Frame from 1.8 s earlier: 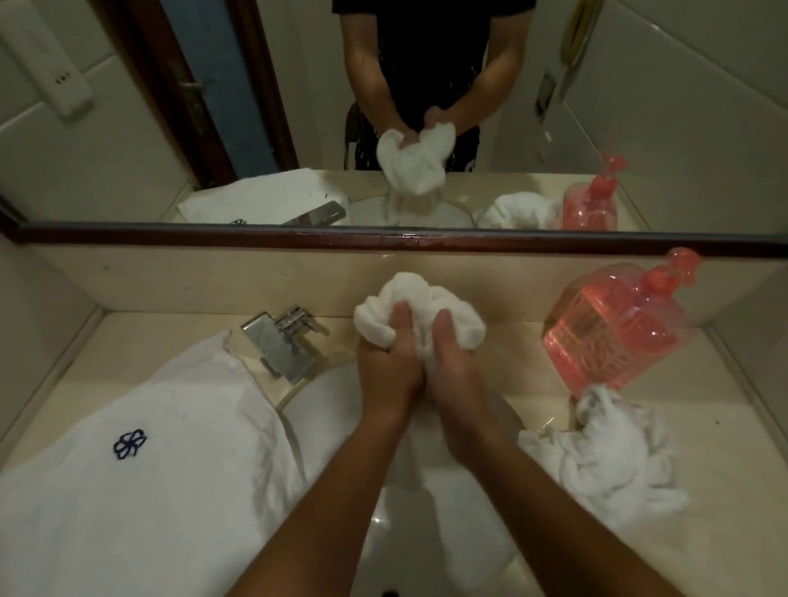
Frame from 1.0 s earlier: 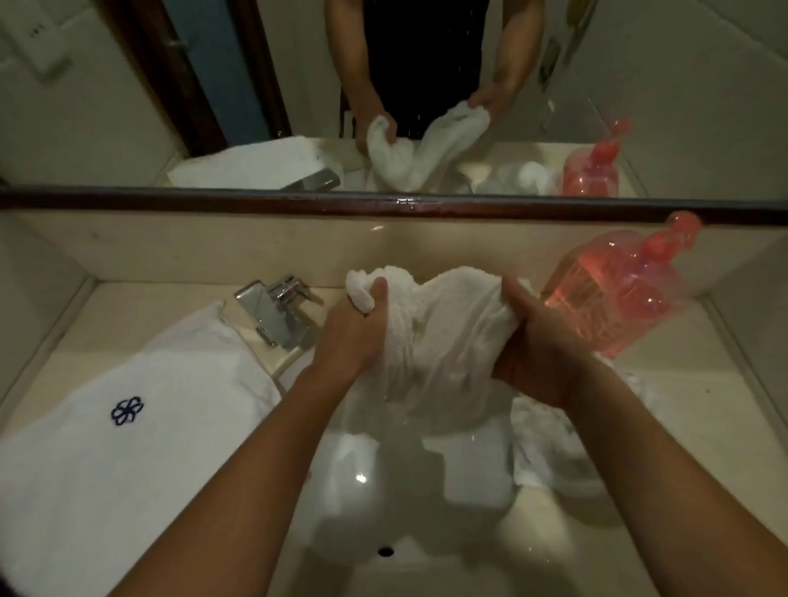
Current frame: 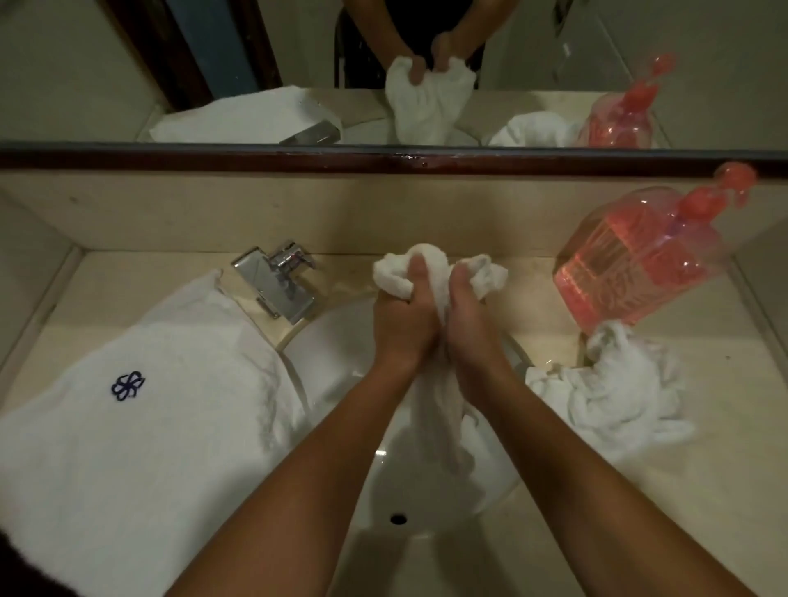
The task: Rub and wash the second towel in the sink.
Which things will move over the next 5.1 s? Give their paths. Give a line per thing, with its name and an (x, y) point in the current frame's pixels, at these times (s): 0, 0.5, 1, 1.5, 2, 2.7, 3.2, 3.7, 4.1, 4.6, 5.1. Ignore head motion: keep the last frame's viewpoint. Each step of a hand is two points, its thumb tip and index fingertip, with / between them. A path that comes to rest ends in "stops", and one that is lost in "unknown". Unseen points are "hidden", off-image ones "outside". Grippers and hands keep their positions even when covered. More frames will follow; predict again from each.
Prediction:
white towel with red flower emblem: (438, 326) (433, 325) (452, 323) (452, 314) (447, 297) (430, 325) (450, 308) (432, 302) (432, 313) (439, 292) (451, 319)
left hand: (417, 251)/(430, 267) (413, 242)/(431, 264) (413, 247)/(419, 274) (384, 244)/(398, 265) (433, 264)/(444, 267) (390, 241)/(407, 265) (405, 249)/(404, 270) (415, 259)/(421, 265) (411, 247)/(416, 258) (381, 246)/(365, 257) (430, 254)/(434, 270)
right hand: (459, 265)/(428, 276) (458, 269)/(427, 277) (509, 259)/(467, 273) (520, 257)/(485, 273) (458, 245)/(429, 266) (466, 272)/(427, 286) (502, 246)/(450, 262) (446, 257)/(426, 265) (448, 255)/(426, 268) (503, 252)/(470, 272) (466, 257)/(442, 281)

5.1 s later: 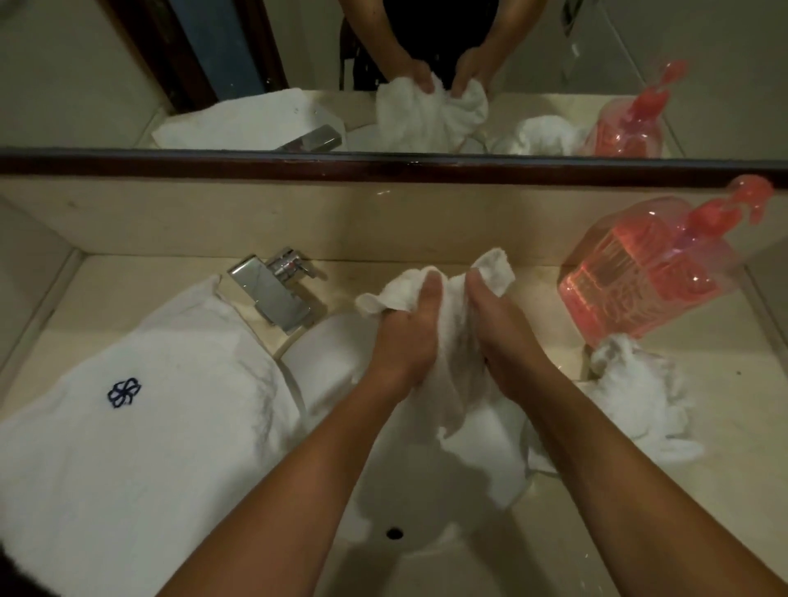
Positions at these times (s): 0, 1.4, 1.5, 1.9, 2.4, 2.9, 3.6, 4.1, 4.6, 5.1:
white towel with red flower emblem: (451, 332) (415, 345) (415, 363) (414, 384) (467, 320) (479, 333) (444, 375) (420, 387) (412, 381) (408, 384)
left hand: (429, 266)/(434, 281) (415, 221)/(464, 274) (428, 217)/(471, 300) (479, 196)/(461, 282) (411, 287)/(448, 306) (398, 264)/(409, 288) (437, 289)/(456, 314) (409, 311)/(431, 324) (384, 333)/(381, 335) (386, 338)/(365, 329)
right hand: (466, 269)/(442, 292) (425, 252)/(437, 230) (430, 251)/(447, 223) (415, 310)/(408, 301) (509, 251)/(450, 255) (576, 270)/(518, 257) (459, 307)/(437, 307) (432, 328)/(424, 330) (444, 323)/(436, 320) (449, 333)/(445, 325)

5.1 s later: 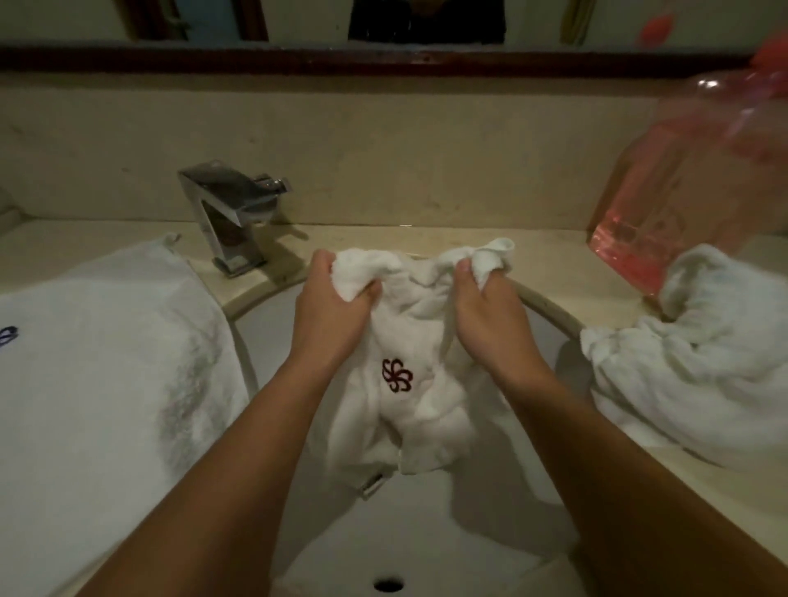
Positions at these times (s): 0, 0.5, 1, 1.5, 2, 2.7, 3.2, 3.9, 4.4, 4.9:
white towel with red flower emblem: (409, 351) (380, 385) (413, 371) (395, 368) (401, 367) (383, 365) (395, 362) (392, 367) (424, 342) (409, 351)
left hand: (379, 281)/(351, 271) (364, 241)/(392, 279) (409, 244)/(429, 274) (377, 238)/(396, 274) (394, 244)/(413, 274) (342, 237)/(364, 273) (367, 231)/(385, 278) (364, 232)/(387, 276) (430, 271)/(427, 291) (419, 245)/(406, 248)
right hand: (464, 259)/(456, 273) (374, 261)/(370, 276) (426, 253)/(415, 265) (417, 254)/(393, 272) (433, 246)/(398, 272) (404, 259)/(364, 279) (439, 252)/(406, 269) (416, 256)/(378, 274) (436, 251)/(438, 252) (434, 244)/(424, 258)

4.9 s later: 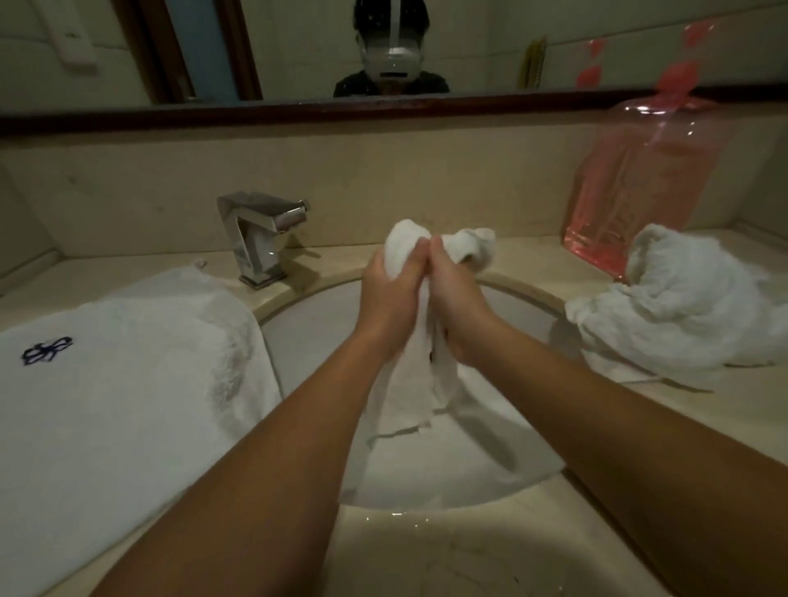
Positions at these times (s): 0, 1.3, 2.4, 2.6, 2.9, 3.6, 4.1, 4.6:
white towel with red flower emblem: (421, 332) (403, 333) (399, 319) (428, 324) (430, 323) (410, 321) (430, 336) (408, 331)
left hand: (424, 235)/(412, 245) (351, 217)/(389, 264) (380, 232)/(381, 246) (421, 229)/(417, 243) (413, 236)/(419, 251) (360, 231)/(366, 250) (405, 237)/(418, 267) (377, 230)/(387, 254)
right hand: (436, 235)/(427, 256) (422, 238)/(407, 255) (400, 243)/(375, 267) (434, 233)/(404, 254) (426, 229)/(404, 254) (442, 243)/(426, 266) (427, 247)/(405, 274) (404, 246)/(388, 272)

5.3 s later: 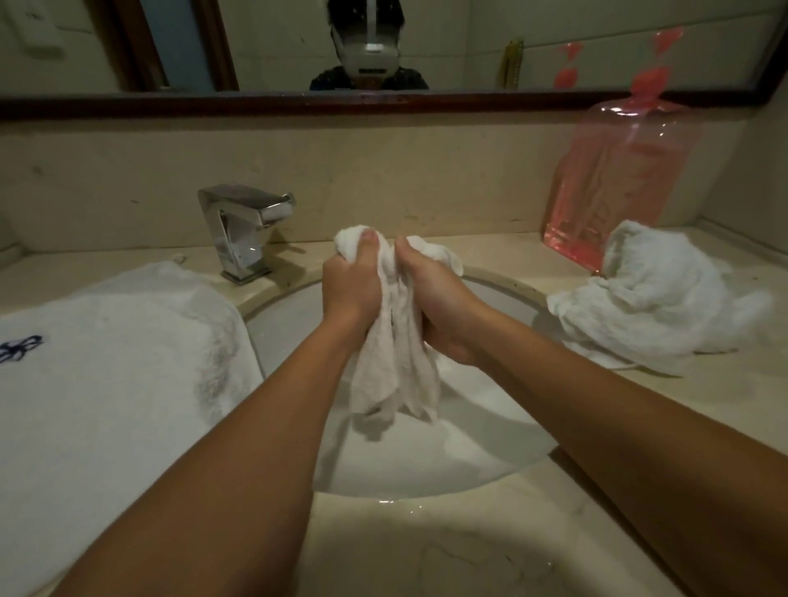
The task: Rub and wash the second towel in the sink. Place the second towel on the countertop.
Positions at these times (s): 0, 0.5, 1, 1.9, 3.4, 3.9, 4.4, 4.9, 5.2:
white towel with red flower emblem: (396, 326) (425, 303) (419, 316) (414, 318) (709, 279) (694, 281) (694, 287) (778, 148) (778, 148)
left hand: (367, 227)/(378, 253) (432, 246)/(408, 240) (398, 225)/(408, 239) (348, 211)/(415, 243) (652, 213)/(630, 248) (633, 213)/(614, 263) (656, 221)/(638, 258) (242, 277)/(247, 312) outside/(5, 357)
right hand: (395, 239)/(370, 270) (432, 233)/(401, 259) (421, 217)/(394, 238) (392, 232)/(394, 250) (746, 196)/(711, 249) (709, 217)/(738, 256) (713, 223)/(734, 230) (249, 295)/(263, 287) (73, 352)/(94, 327)

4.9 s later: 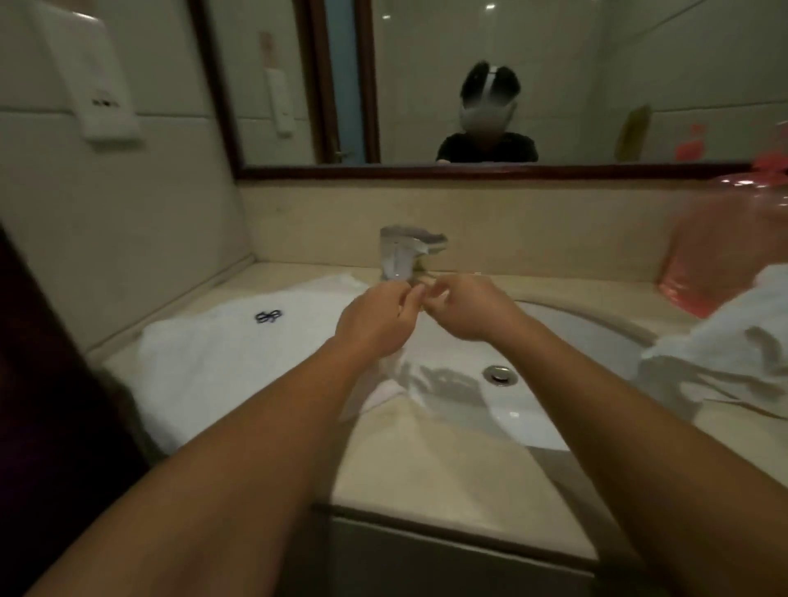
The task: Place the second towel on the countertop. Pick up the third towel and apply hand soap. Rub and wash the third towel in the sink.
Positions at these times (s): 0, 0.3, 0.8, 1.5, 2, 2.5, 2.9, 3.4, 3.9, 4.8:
white towel with dark purple flower emblem: (246, 357) (246, 357) (279, 297) outside (777, 101) outside outside outside (601, 66) (572, 177)
left hand: (424, 284)/(419, 308) (274, 300)/(268, 318) (269, 297)/(243, 306) (419, 134)/(399, 174) (650, 138)/(620, 187) (718, 131)/(691, 187) (719, 128)/(687, 177) (680, 136)/(670, 181) (555, 120)/(569, 150) (518, 210)/(545, 238)
right hand: (427, 296)/(430, 293) (310, 320)/(316, 308) (324, 295)/(355, 284) (475, 174)/(464, 172) (738, 165)/(738, 185) (781, 108)/(764, 160) (784, 115)/(779, 147) outside (589, 145)/(580, 150) (556, 216)/(540, 245)

